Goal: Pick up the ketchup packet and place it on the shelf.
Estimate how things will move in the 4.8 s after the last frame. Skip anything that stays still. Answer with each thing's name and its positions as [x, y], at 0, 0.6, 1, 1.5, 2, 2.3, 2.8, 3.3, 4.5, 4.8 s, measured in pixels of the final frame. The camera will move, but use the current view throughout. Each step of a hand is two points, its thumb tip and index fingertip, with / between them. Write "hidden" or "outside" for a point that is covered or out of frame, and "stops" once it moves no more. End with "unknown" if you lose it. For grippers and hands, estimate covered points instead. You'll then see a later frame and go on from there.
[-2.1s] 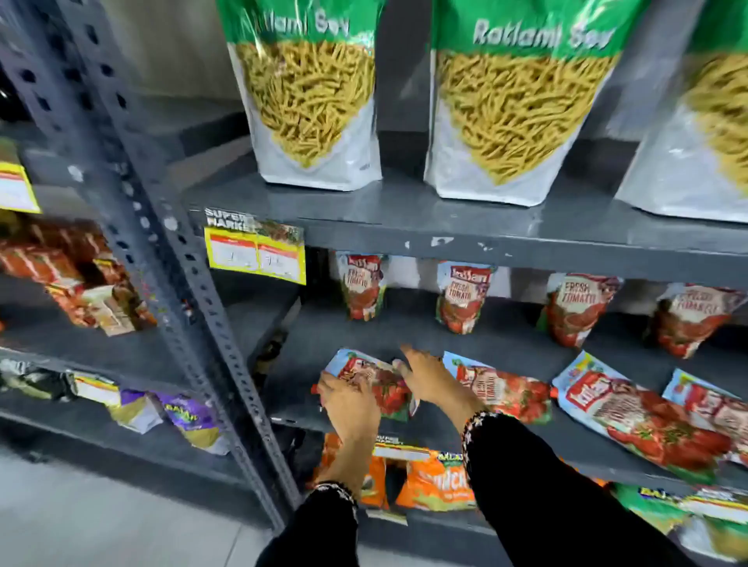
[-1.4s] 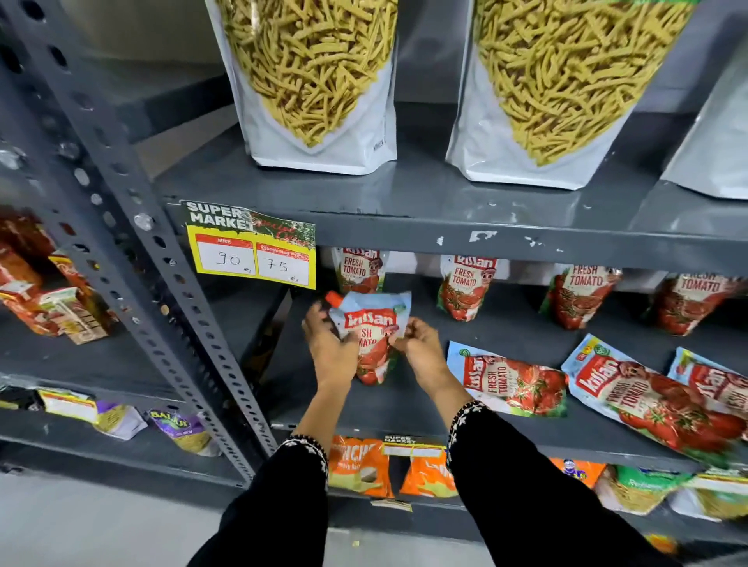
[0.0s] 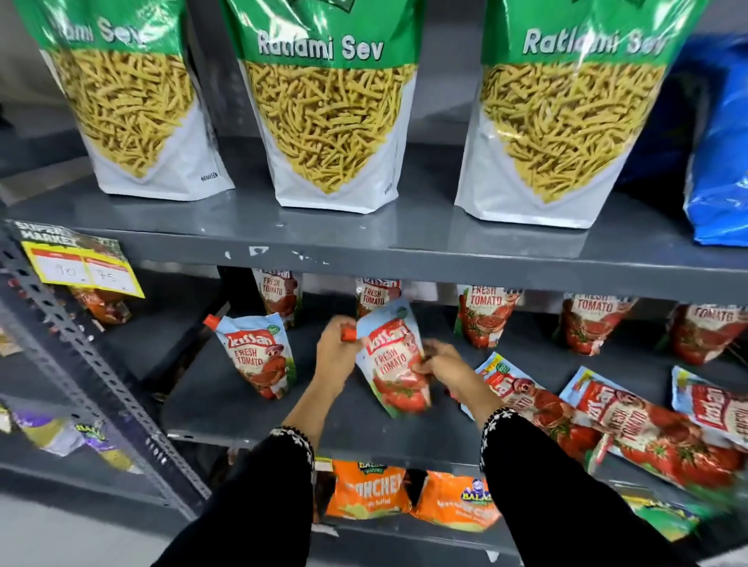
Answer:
small Kissan ketchup pouch: [393, 359] [388, 360] [378, 370] stops
large Kissan ketchup pouch: [543, 409] [543, 409] [522, 414] [524, 364] [514, 366] stops
large Kissan ketchup pouch: [649, 430] [649, 430] [649, 430] [649, 430] [649, 430] [613, 429] [632, 402] [652, 379] [675, 383] [675, 383]
large Kissan ketchup pouch: [714, 406] [714, 406] [714, 406] [714, 406] [714, 406] [714, 406] [714, 406] [714, 406] outside outside
left hand: [361, 344]/[362, 332] [394, 384]/[380, 395] [490, 403]/[486, 420] [480, 354]/[474, 353] [507, 387]/[490, 406] [594, 411]/[589, 434] [608, 401]/[634, 406] [627, 379]/[616, 391] outside outside
right hand: [417, 374]/[411, 352] [461, 386]/[469, 359] [557, 408]/[570, 424] [556, 403]/[559, 390] [599, 396]/[590, 378] [676, 411]/[678, 415] [703, 427]/[717, 428] [721, 420]/[704, 404] outside outside

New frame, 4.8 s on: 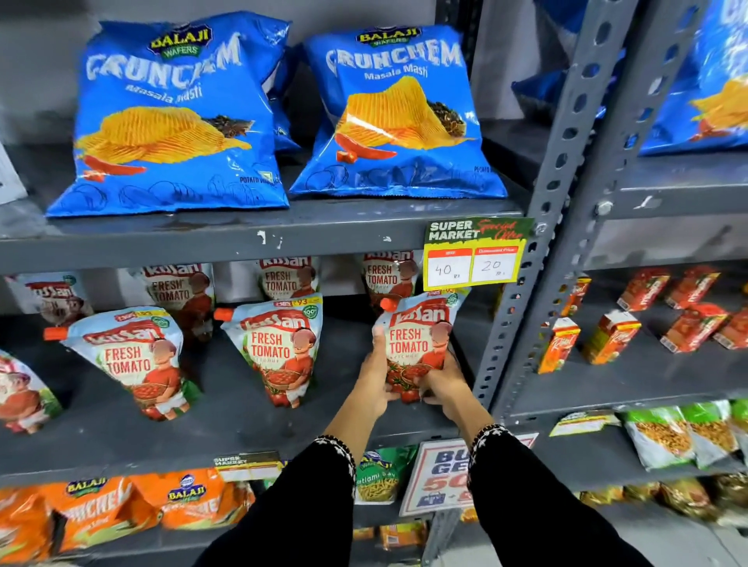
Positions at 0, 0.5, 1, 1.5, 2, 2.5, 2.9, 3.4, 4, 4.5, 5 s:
small Kissan ketchup pouch: [19, 394] [19, 394] [19, 394] [19, 394] [19, 394] [19, 394] [19, 394] [19, 394] [19, 394] [19, 394] [27, 377]
large Kissan ketchup pouch: [278, 348] [278, 348] [278, 348] [278, 348] [294, 340] [302, 339] [311, 339] [325, 347] stops
left hand: [381, 324]/[398, 350] [376, 314]/[394, 335] [353, 338]/[359, 365] [257, 360]/[259, 384] [269, 347]/[279, 361] [262, 347]/[276, 364] [180, 383]/[195, 398] [102, 364]/[130, 389] [121, 352]/[149, 371] [103, 360]/[132, 381] outside/[21, 413]
right hand: [423, 380]/[421, 351] [408, 370]/[413, 353] [406, 369]/[437, 356] [305, 375]/[342, 367] [293, 368]/[304, 360] [298, 366]/[319, 361] [256, 390]/[282, 396] [148, 392]/[181, 377] [152, 376]/[182, 370] [155, 383]/[181, 387] [30, 404]/[90, 400]

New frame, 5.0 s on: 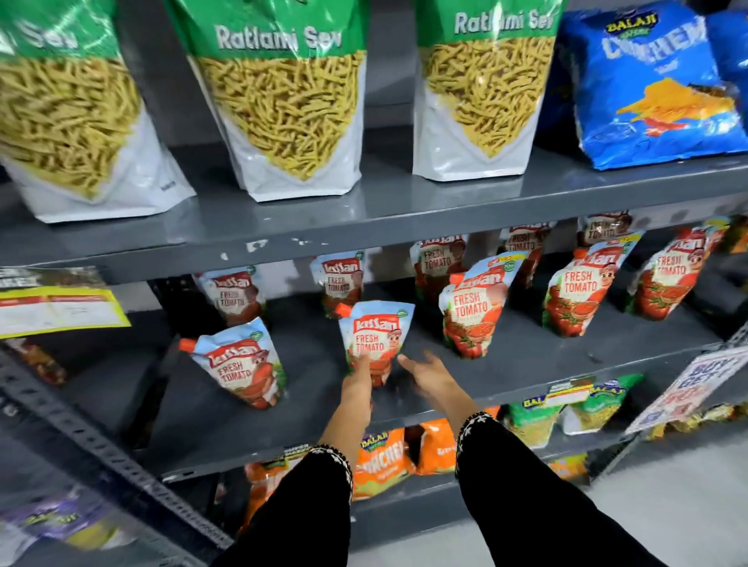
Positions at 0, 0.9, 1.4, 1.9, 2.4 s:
small Kissan ketchup pouch: [242, 364] [242, 364] [242, 364] [232, 362] [223, 362]
small Kissan ketchup pouch: [376, 338] [357, 335] stops
left hand: [364, 349]/[366, 372] [335, 335]/[345, 351] [274, 362]/[284, 382] [214, 368]/[236, 376] [206, 375]/[221, 376]
right hand: [399, 357]/[419, 354] [363, 350]/[369, 351] [307, 387]/[314, 388] [245, 378]/[250, 376] [237, 387]/[253, 380]

